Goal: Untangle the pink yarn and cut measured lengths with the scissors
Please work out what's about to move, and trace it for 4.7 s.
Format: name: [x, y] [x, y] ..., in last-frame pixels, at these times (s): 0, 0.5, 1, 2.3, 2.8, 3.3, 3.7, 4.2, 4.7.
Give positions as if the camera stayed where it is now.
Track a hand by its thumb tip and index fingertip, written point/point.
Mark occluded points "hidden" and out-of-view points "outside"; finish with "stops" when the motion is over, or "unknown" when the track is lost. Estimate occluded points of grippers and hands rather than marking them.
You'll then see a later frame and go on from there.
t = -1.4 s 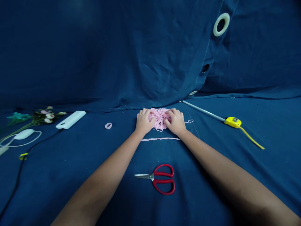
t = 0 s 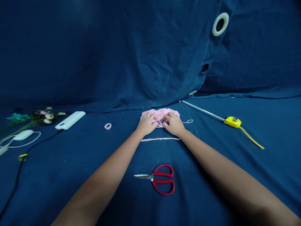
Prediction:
left hand: [156, 122]/[157, 120] [154, 121]/[154, 118] [153, 120]/[153, 120] [152, 117]/[154, 116] [154, 120]/[157, 117] [157, 119]/[156, 114] [158, 119]/[158, 116] [156, 119]/[156, 113] [159, 121]/[160, 114]
right hand: [164, 123]/[163, 121] [164, 122]/[163, 120] [165, 121]/[163, 119] [168, 119]/[167, 117] [163, 122]/[161, 118] stops

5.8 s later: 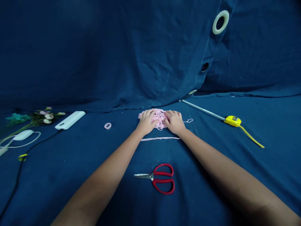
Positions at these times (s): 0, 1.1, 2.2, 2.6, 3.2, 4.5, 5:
left hand: [157, 119]/[157, 111] [155, 117]/[154, 108] [153, 118]/[152, 114] [156, 120]/[155, 116] [158, 123]/[159, 119] [155, 117]/[153, 117] [153, 117]/[151, 113]
right hand: [165, 118]/[163, 113] [169, 115]/[169, 107] [163, 120]/[163, 116] [164, 120]/[163, 116] [160, 124]/[158, 121] [163, 120]/[162, 118] [164, 120]/[162, 117]

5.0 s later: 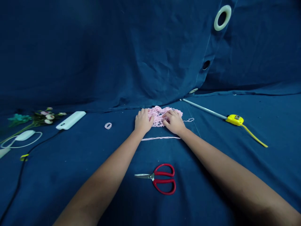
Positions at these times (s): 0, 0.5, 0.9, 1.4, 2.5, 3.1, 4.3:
left hand: [153, 116]/[152, 112] [158, 118]/[158, 112] [158, 117]/[157, 112] [157, 117]/[157, 114] [152, 115]/[151, 113] [153, 118]/[153, 119] [154, 118]/[155, 117]

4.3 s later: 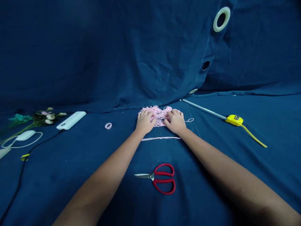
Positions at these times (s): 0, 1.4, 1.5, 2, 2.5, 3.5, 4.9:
left hand: [154, 118]/[155, 117] [158, 119]/[158, 115] [158, 118]/[157, 116] [155, 117]/[156, 116] [155, 119]/[157, 116] [154, 119]/[157, 120] [160, 124]/[162, 124]
right hand: [166, 119]/[166, 117] [163, 120]/[162, 115] [163, 121]/[163, 116] [163, 120]/[162, 115] [164, 122]/[162, 118] [165, 120]/[163, 119] [163, 124]/[163, 125]

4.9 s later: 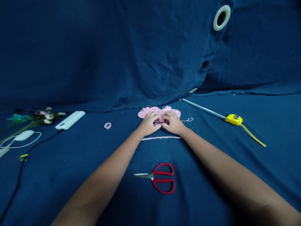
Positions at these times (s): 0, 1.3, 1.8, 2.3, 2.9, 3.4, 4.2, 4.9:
left hand: [160, 124]/[161, 124] [155, 118]/[155, 118] [155, 118]/[154, 115] [153, 118]/[153, 116] [154, 119]/[152, 114] [155, 120]/[155, 115] [156, 122]/[157, 122] [153, 119]/[152, 119]
right hand: [162, 123]/[163, 124] [164, 121]/[162, 120] [163, 120]/[162, 117] [163, 120]/[163, 116] [164, 120]/[163, 117] [163, 120]/[163, 117] [163, 122]/[160, 118] [164, 121]/[162, 119]

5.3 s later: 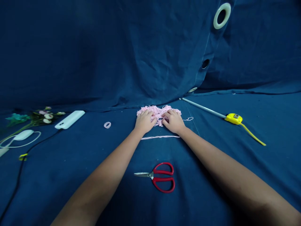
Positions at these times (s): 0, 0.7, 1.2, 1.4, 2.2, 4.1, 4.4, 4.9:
left hand: [155, 118]/[155, 117] [157, 118]/[158, 111] [160, 120]/[160, 117] [160, 120]/[161, 114] [157, 117]/[154, 113] unknown

